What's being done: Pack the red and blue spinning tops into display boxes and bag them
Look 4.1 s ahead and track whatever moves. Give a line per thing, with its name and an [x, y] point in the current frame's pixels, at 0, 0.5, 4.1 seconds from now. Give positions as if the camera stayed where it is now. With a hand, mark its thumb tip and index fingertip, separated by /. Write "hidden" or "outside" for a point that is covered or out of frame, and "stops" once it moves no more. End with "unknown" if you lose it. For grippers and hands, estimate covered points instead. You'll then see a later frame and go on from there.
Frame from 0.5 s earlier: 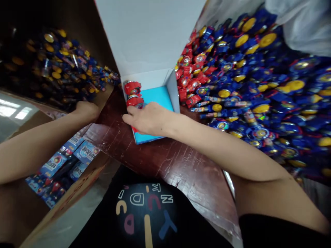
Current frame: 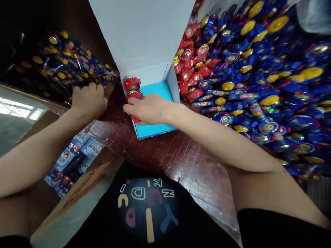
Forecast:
right hand: [140, 117]/[130, 110] [145, 115]/[141, 96] [182, 156]/[181, 143]

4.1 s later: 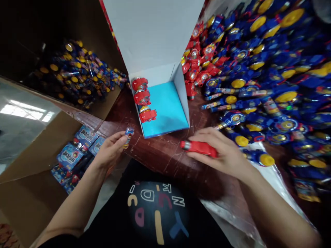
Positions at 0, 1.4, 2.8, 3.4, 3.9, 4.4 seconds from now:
red spinning top: [202, 148] outside [166, 145] [160, 145] [148, 131] [149, 127]
small tube handle with yellow cap: [128, 136] hidden [112, 111] stops
small tube handle with yellow cap: hidden hidden [149, 150] [149, 133] hidden hidden
left hand: [126, 135]/[129, 133] [123, 108]/[122, 102] [148, 155]/[151, 147] [155, 137]/[141, 118] [152, 140]/[138, 117] [130, 116]/[136, 100]
right hand: [192, 154]/[191, 141] outside [155, 153]/[159, 143] [157, 137]/[156, 136] [151, 132]/[147, 126] [214, 102]/[216, 94]

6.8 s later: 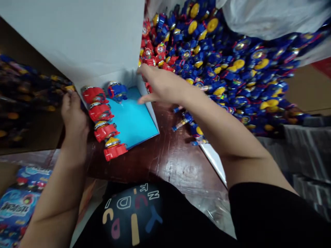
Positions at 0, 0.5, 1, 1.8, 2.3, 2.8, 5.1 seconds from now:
small tube handle with yellow cap: [70, 90] [57, 84] [99, 82] [75, 72] [62, 67] [121, 107] [130, 123]
blue spinning top: hidden [183, 112] [138, 101] hidden hidden [129, 103] [129, 103]
blue spinning top: hidden hidden hidden hidden hidden [219, 111] [130, 122]
left hand: [73, 88]/[80, 89] [66, 85]/[68, 87] [107, 89]/[102, 78] [75, 71]/[89, 69] [90, 75]/[86, 70] [124, 111]/[131, 102] [132, 127]/[134, 121]
right hand: [142, 106]/[138, 82] [173, 120]/[167, 109] [139, 106]/[134, 101] [124, 112]/[117, 112] [121, 102]/[111, 98] [205, 113]/[210, 105] [190, 134]/[190, 122]

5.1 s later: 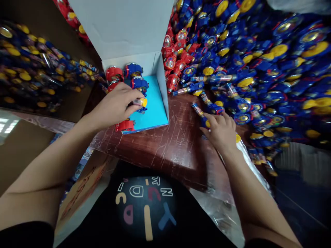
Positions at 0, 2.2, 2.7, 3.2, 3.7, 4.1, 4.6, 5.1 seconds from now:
small tube handle with yellow cap: [140, 102] [138, 71] [133, 71] [135, 70] [165, 65] [140, 70] [126, 64] [134, 74]
blue spinning top: [208, 122] [146, 122] stops
blue spinning top: hidden [154, 75] [154, 66] stops
blue spinning top: hidden hidden [198, 79] [201, 83] [231, 40] [192, 56] [157, 86] [157, 83]
left hand: [141, 105]/[144, 101] [141, 79]/[143, 62] [139, 79]/[143, 60] [143, 77]/[143, 60] [179, 71]/[171, 74] [148, 75]/[144, 64] [139, 69]/[125, 62] [135, 81]/[133, 73]
right hand: [202, 126]/[204, 113] [149, 77]/[146, 72] [203, 39]/[207, 28] [192, 82]/[201, 77] [226, 69]/[247, 26] [180, 73]/[188, 38] [157, 93]/[153, 78] [175, 85]/[169, 80]

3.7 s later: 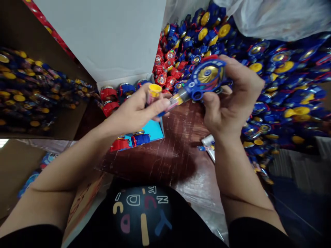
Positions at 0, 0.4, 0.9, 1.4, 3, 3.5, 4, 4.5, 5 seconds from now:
red spinning top: hidden hidden hidden hidden hidden [171, 125] [185, 110] [150, 118] [153, 119]
small tube handle with yellow cap: [153, 93] [131, 96] [118, 89] [126, 98] [140, 149] [141, 134] [157, 115] hidden hidden
blue spinning top: [206, 76] [176, 85] [149, 104] stops
left hand: [165, 100]/[160, 99] [139, 100]/[135, 90] [131, 93]/[118, 87] [127, 104]/[125, 96] [144, 158]/[147, 148] [144, 140]/[147, 123] [151, 125]/[151, 101] [139, 108]/[146, 101] [100, 106]/[98, 108]
right hand: [205, 98]/[217, 66] [168, 99]/[172, 70] [149, 111]/[145, 97] [166, 100]/[160, 96] unknown

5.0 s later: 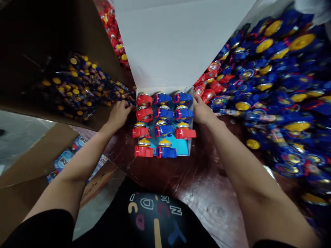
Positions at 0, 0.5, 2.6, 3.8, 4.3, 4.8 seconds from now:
blue display box with white-lined lid: [164, 100] [164, 100] [164, 100] [166, 117] [164, 116] [199, 130]
red spinning top: hidden [244, 160] [186, 150] stops
left hand: [132, 107]/[130, 107] [141, 138]/[144, 124] [86, 48]/[138, 79] [134, 138]/[132, 130] [135, 138]/[133, 140] [182, 169]/[207, 144]
right hand: [186, 113]/[185, 100] [259, 159]/[248, 149] [201, 157]/[194, 137] [192, 138]/[200, 138] [189, 140]/[190, 141] [254, 178]/[269, 161]

